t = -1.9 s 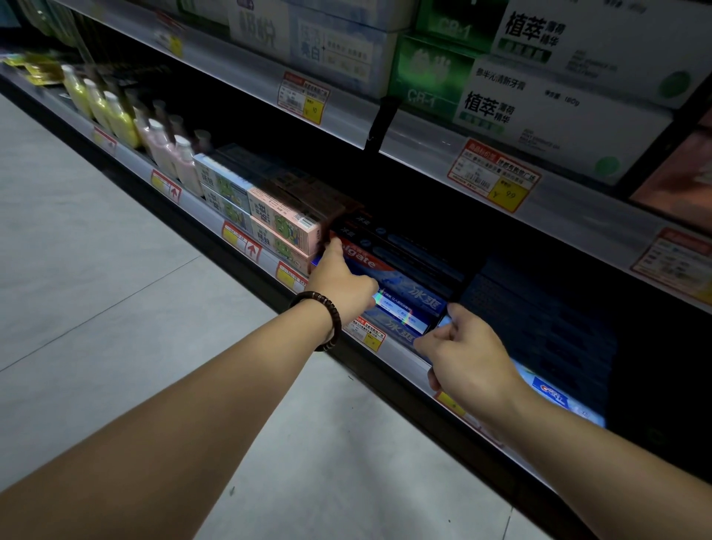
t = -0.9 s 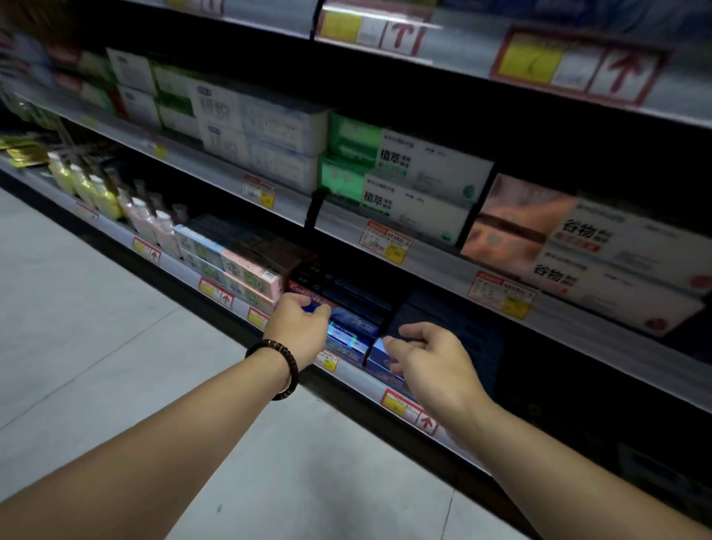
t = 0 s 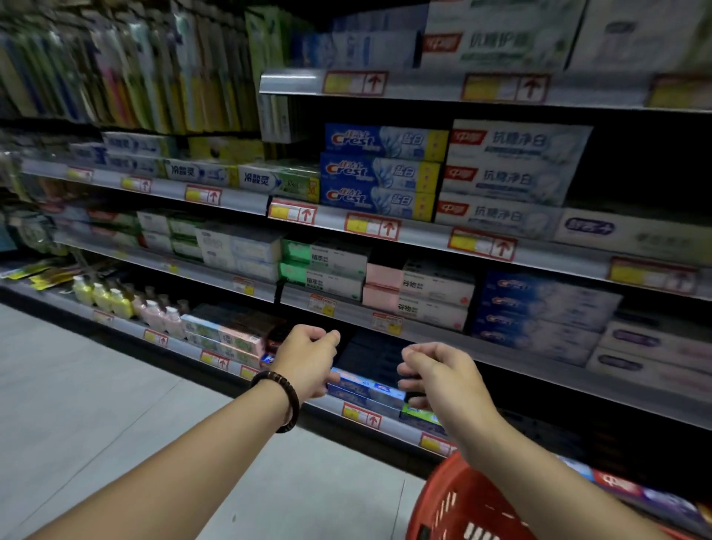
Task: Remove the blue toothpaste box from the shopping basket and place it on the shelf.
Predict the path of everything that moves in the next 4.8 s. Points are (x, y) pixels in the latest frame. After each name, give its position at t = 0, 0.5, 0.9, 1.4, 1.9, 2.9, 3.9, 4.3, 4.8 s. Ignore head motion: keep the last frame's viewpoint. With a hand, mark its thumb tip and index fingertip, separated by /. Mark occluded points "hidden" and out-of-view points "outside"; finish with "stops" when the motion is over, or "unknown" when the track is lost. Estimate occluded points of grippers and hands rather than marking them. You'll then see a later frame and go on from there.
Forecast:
left hand: (332, 327)/(329, 329) (405, 363)/(398, 363) (499, 435)/(493, 439) (561, 502)/(555, 504) outside/(573, 539) outside outside outside outside
right hand: (407, 351)/(403, 355) (502, 394)/(493, 396) (628, 487)/(614, 486) outside outside outside outside outside outside

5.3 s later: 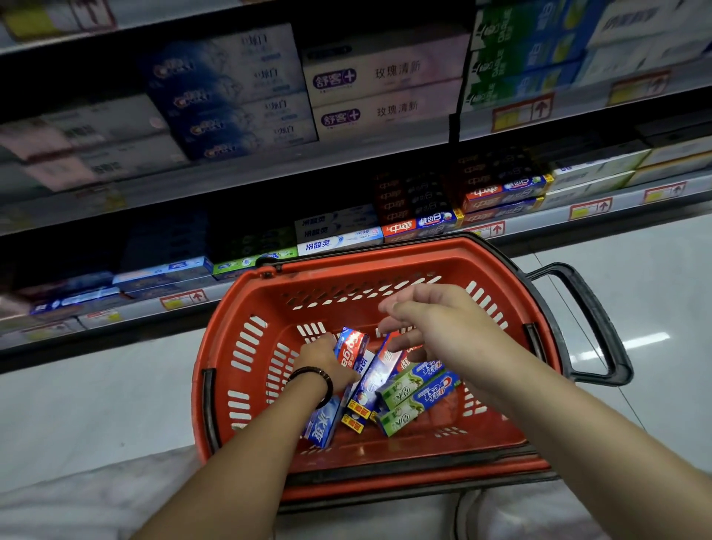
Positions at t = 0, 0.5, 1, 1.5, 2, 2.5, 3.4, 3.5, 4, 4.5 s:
blue Colgate toothpaste box: (338, 386) (326, 380) (327, 364) (315, 355) (303, 341) (284, 336) (229, 310) (223, 306) (154, 297) (74, 303)
left hand: (359, 377)/(339, 358) (350, 362)/(323, 347) (337, 333)/(303, 332) (319, 318)/(294, 329) (289, 307)/(278, 313) (231, 296)/(217, 296) (129, 315)/(140, 308) (123, 314)/(131, 299) (57, 313)/(62, 296) outside
right hand: (388, 304)/(382, 312) (381, 309)/(376, 319) (365, 338)/(371, 341) (349, 404)/(365, 357) (360, 377)/(362, 348) (354, 347)/(352, 312) (330, 281)/(340, 288) (327, 274)/(337, 284) (278, 264)/(281, 280) (190, 260)/(192, 273)

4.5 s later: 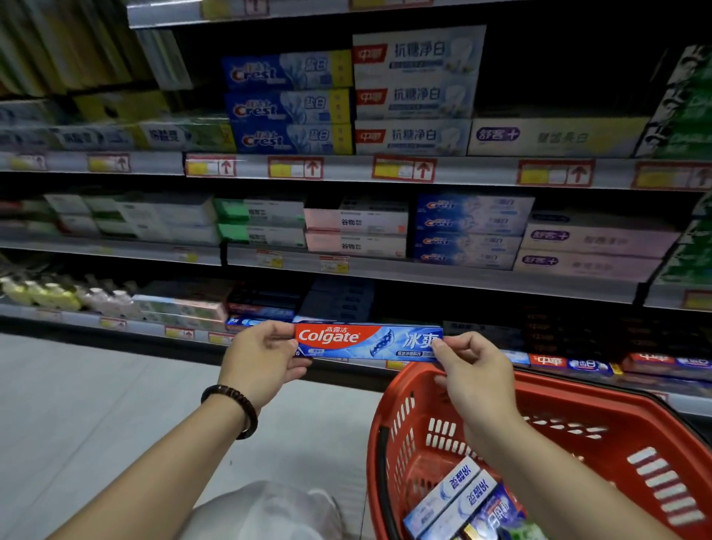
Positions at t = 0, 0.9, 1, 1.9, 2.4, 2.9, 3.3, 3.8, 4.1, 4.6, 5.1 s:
blue Colgate toothpaste box: (368, 342) (289, 339) (285, 338) (261, 327) (253, 323) stops
left hand: (294, 339)/(298, 329) (226, 336)/(227, 328) (228, 337)/(226, 329) (224, 331)/(216, 323) (221, 324)/(209, 319) (223, 319)/(212, 312) (233, 318)/(217, 311) (251, 325)/(236, 309) (259, 327)/(238, 309) (258, 324)/(242, 317) (259, 310)/(252, 309)
right hand: (435, 337)/(436, 347) (336, 340)/(338, 333) (330, 341)/(332, 334) (291, 336)/(293, 327) (278, 331)/(277, 319) (274, 328)/(278, 314) (273, 330)/(283, 315) (268, 330)/(286, 312) (269, 331)/(288, 311) (279, 326)/(285, 318) (290, 307)/(295, 304)

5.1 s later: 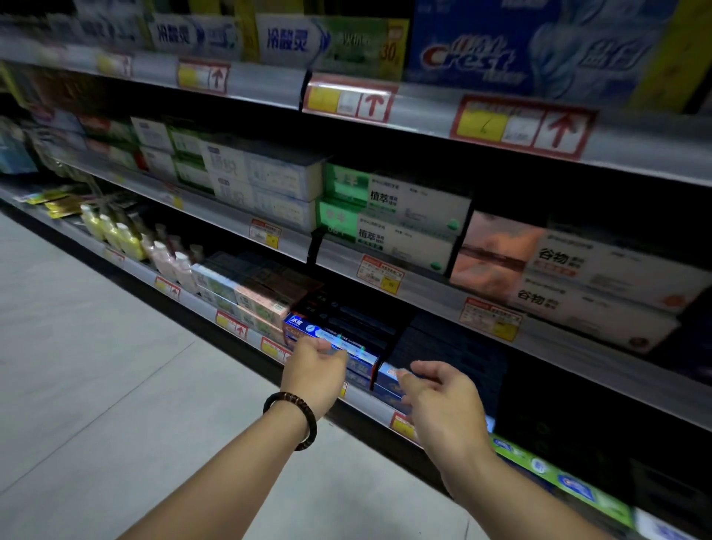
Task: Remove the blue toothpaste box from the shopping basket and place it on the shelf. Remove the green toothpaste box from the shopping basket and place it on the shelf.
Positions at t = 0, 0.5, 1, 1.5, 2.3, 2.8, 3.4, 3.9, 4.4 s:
left hand: (343, 349)/(333, 343) (392, 350)/(380, 349) (614, 429)/(574, 427) unknown
right hand: (397, 367)/(405, 364) (487, 391)/(476, 393) outside unknown

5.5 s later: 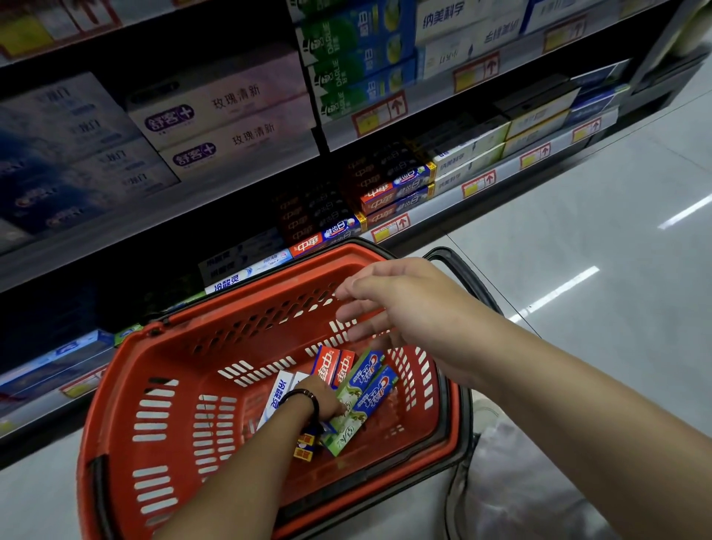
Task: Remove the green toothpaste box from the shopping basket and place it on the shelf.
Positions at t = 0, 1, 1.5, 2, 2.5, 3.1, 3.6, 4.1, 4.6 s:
green and blue Crest toothpaste box: (353, 387) (323, 392) (262, 370) (223, 344) (197, 339) (173, 365) (159, 360) (136, 350) (147, 314)
left hand: (345, 407)/(329, 404) (311, 412)/(314, 417) (242, 414)/(254, 414) (227, 388)/(245, 381) (218, 378)/(238, 375) (113, 340)/(75, 328) (77, 353)/(82, 336) (45, 360)/(42, 351) (29, 344)/(28, 349)
right hand: (348, 285)/(341, 300) (316, 297)/(318, 311) (291, 323)/(300, 329) (237, 396)/(269, 364) (222, 392)/(246, 382) (236, 372)/(239, 384) (219, 347)/(238, 353) (240, 329)/(243, 319) (254, 279)/(253, 276)

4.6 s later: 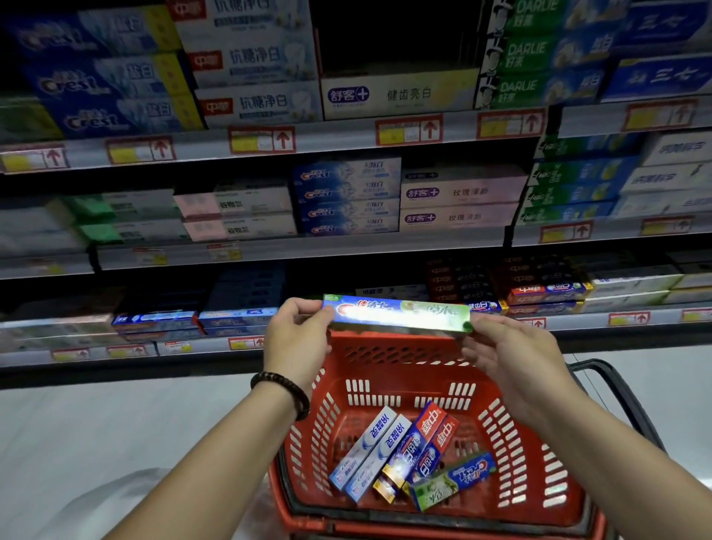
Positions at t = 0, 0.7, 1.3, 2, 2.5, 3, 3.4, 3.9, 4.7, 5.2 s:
green and blue Crest toothpaste box: (396, 315) (383, 315) (343, 281) (323, 290) (322, 297) stops
left hand: (326, 303)/(324, 307) (341, 315)/(316, 301) (288, 288)/(295, 274) (283, 293)/(285, 296) (286, 303)/(288, 301) (284, 304)/(285, 303) (288, 301)/(289, 302) (280, 303)/(281, 303) (284, 309)/(280, 295) (287, 312)/(281, 296)
right hand: (472, 321)/(469, 319) (442, 319)/(443, 305) (392, 293)/(390, 280) (361, 293)/(361, 287) (356, 300)/(360, 299) (354, 303)/(355, 304) (357, 305)/(356, 310) (354, 303)/(355, 306) stops

